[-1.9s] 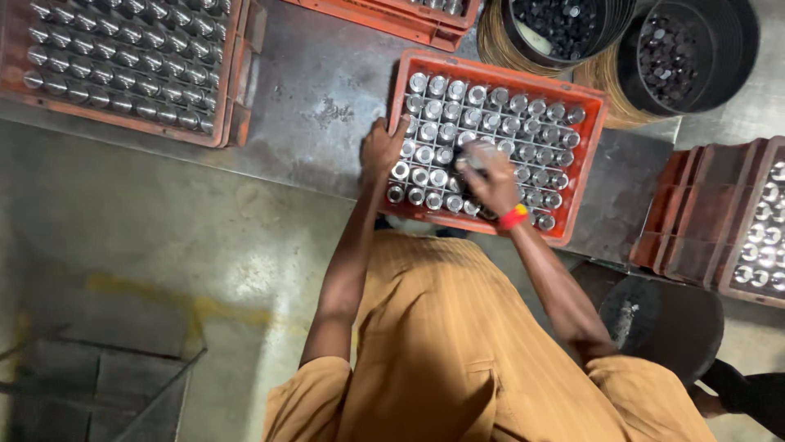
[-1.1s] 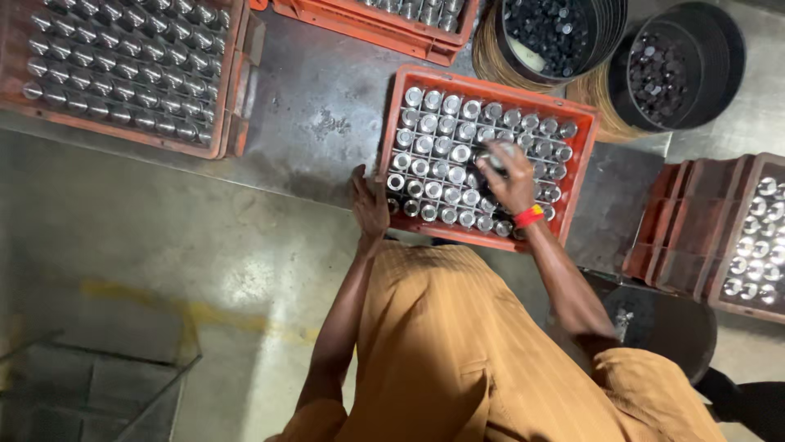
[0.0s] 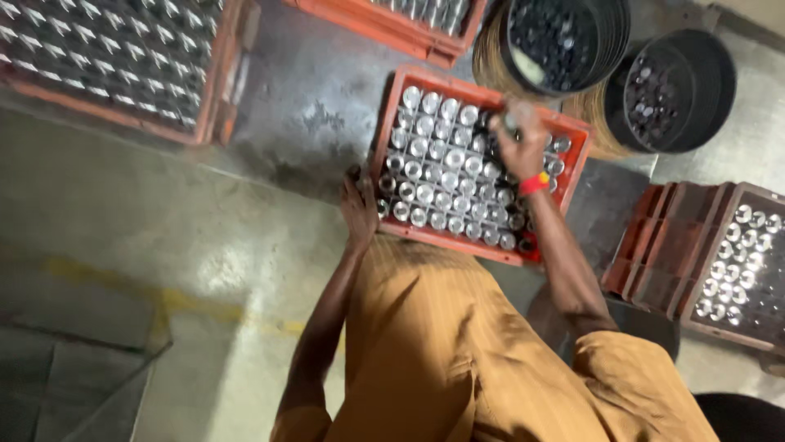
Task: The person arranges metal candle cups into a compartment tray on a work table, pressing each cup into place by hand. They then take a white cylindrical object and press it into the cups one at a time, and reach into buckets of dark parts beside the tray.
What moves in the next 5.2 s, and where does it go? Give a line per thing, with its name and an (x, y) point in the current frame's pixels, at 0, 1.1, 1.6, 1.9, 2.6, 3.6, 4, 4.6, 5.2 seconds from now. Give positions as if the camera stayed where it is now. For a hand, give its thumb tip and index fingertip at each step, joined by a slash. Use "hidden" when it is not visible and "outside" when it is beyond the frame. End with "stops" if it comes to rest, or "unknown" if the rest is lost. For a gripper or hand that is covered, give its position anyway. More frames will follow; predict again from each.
white cylindrical pressing tool: (515, 118) (458, 123) (453, 143) (426, 168) (451, 186) (399, 204) (427, 163) (442, 113) (443, 75)
right hand: (492, 120)/(507, 102) (442, 127)/(454, 106) (446, 141)/(461, 124) (417, 177)/(424, 157) (443, 189)/(459, 175) (388, 218)/(395, 201) (419, 166)/(429, 153) (431, 118)/(448, 97) (428, 76)/(442, 52)

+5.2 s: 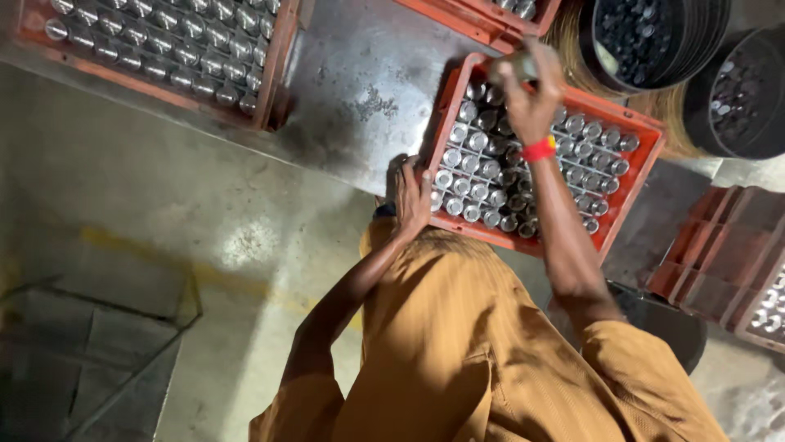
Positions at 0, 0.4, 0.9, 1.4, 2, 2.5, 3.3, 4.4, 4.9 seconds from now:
orange tray of capped metal cups: (542, 160) (538, 164) (523, 169) (508, 168) (507, 166) (520, 168) (501, 164) (504, 172) (495, 169)
white cylindrical pressing tool: (515, 66) (529, 78) (525, 203) (566, 238) (595, 226) (609, 218) (564, 208) (689, 109) (689, 109)
left hand: (426, 171)/(415, 156) (422, 170)/(413, 156) (415, 170)/(404, 154) (434, 120)/(406, 116) (432, 106)/(413, 120) (443, 103)/(414, 114) (436, 111)/(409, 120) (432, 113)/(412, 117) (434, 113)/(416, 118)
right hand: (499, 67)/(517, 42) (526, 78)/(549, 57) (512, 210)/(525, 190) (565, 239)/(582, 231) (603, 226)/(624, 209) (611, 224)/(635, 203) (555, 215)/(569, 206) (634, 159)/(652, 149) (602, 171)/(597, 186)

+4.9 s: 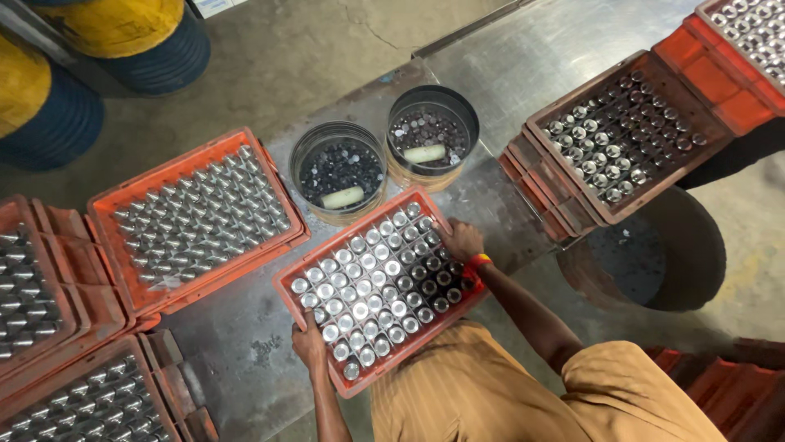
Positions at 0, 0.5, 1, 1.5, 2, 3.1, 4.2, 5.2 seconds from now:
orange tray of capped metal cups: (380, 291) (375, 291) (381, 291) (388, 283) (385, 282) (499, 262) (599, 170) (599, 170)
left hand: (309, 308)/(307, 318) (309, 309)/(308, 319) (308, 308)/(306, 317) (314, 305)/(312, 315) (316, 310)/(314, 312) (411, 318)/(414, 315) (597, 161)/(588, 173) (233, 289)/(204, 276)
right hand: (432, 224)/(447, 228) (481, 232)/(420, 200) (449, 199)/(430, 164) (436, 232)/(442, 218) (433, 227)/(443, 239) (559, 205)/(562, 207) (668, 89)/(671, 82) (282, 256)/(271, 221)

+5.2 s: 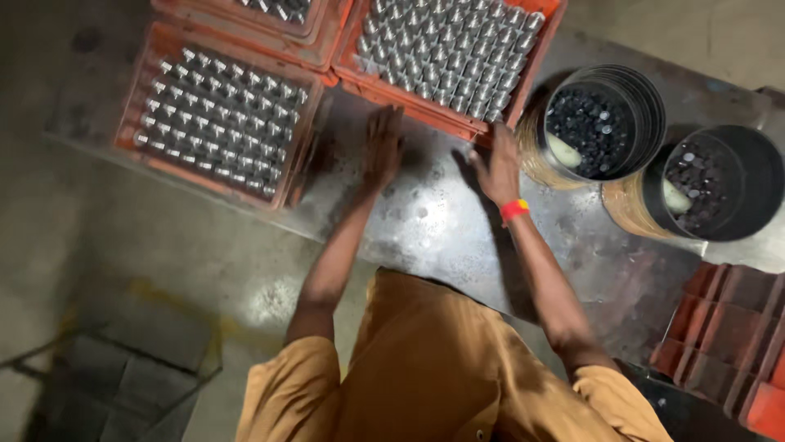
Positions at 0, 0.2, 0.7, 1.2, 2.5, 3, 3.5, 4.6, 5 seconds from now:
orange tray of metal cups: (448, 55) (445, 45) (440, 53) (425, 131) (448, 259) (515, 255) (517, 250) stops
left hand: (407, 131)/(403, 100) (393, 89)/(398, 60) (388, 98)/(393, 80) (373, 191)/(376, 174) (378, 227)/(372, 224) (440, 216)/(431, 210) (441, 206)/(429, 212) (400, 257)/(398, 241) (411, 247)/(404, 235)
right hand: (467, 149)/(493, 115) (450, 130)/(480, 96) (450, 137)/(475, 107) (457, 221)/(469, 215) (537, 270)/(539, 270) (598, 264)/(593, 281) (595, 256)/(590, 268) (602, 259)/(611, 261) (613, 258)/(624, 258)

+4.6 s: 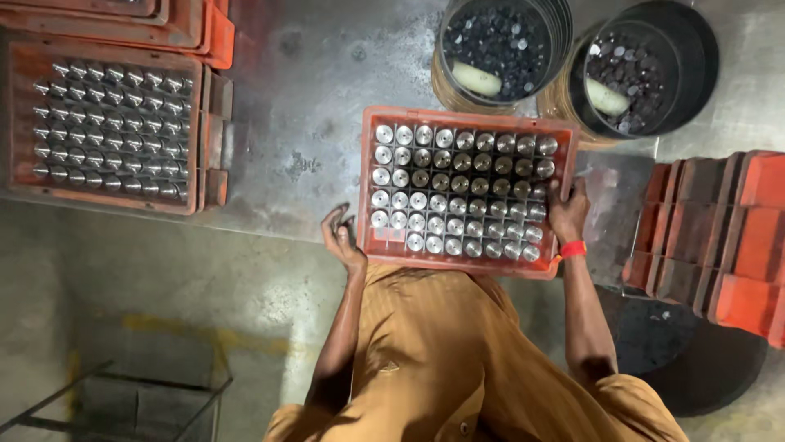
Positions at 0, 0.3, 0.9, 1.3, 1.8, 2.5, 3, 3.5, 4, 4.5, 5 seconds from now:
bucket of black discs: (500, 49) (500, 49) (500, 49) (500, 49) (503, 35) (461, 16) (458, 22) (456, 33) stops
bucket of brownish discs: (638, 74) (638, 74) (638, 74) (641, 69) (638, 70) (598, 27) (593, 30) stops
left hand: (341, 226)/(338, 211) (353, 213)/(345, 203) (377, 180)/(354, 162) (474, 106)/(468, 71) (494, 97)/(507, 82) (449, 75)/(457, 65) (451, 80)/(463, 40) (366, 163)/(337, 146) (379, 177)/(363, 180) (384, 175)/(371, 175) (384, 179)/(373, 180)
right hand: (554, 179)/(565, 179) (563, 175)/(576, 172) (611, 102)/(654, 94) (607, 103)/(631, 103) (603, 105)/(628, 105) (573, 69)/(598, 66) (568, 61)/(597, 69) (571, 66)/(599, 69) (584, 72)/(610, 63) (449, 2)/outside (420, 11)/outside

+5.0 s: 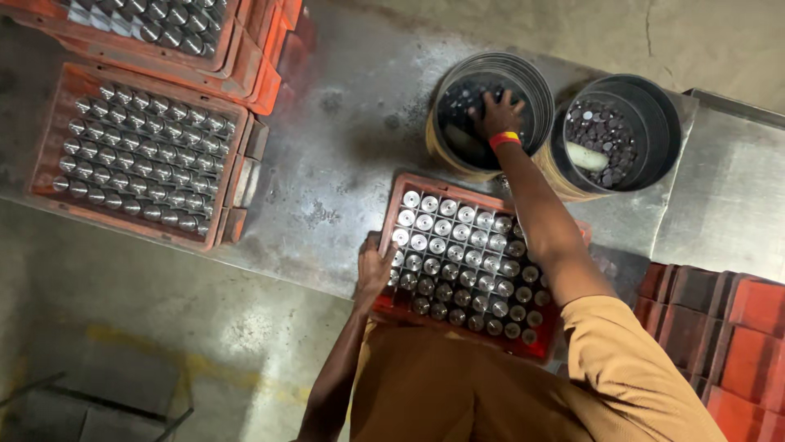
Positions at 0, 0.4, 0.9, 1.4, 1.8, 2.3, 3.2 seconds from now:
handful of small black discs: hidden (488, 102) (506, 114) (522, 150) (491, 258) (442, 284) (442, 285)
left hand: (397, 243)/(384, 240) (395, 242)/(383, 239) (395, 240)/(381, 235) (393, 236)/(383, 236) (391, 236)/(371, 226) (432, 266)/(454, 267) (434, 273)/(447, 280)
right hand: (455, 101)/(476, 74) (450, 109)/(467, 78) (497, 86)/(493, 81) (541, 117)/(528, 122) (505, 228)/(493, 238) (429, 287)/(434, 282) (562, 259)/(563, 248)

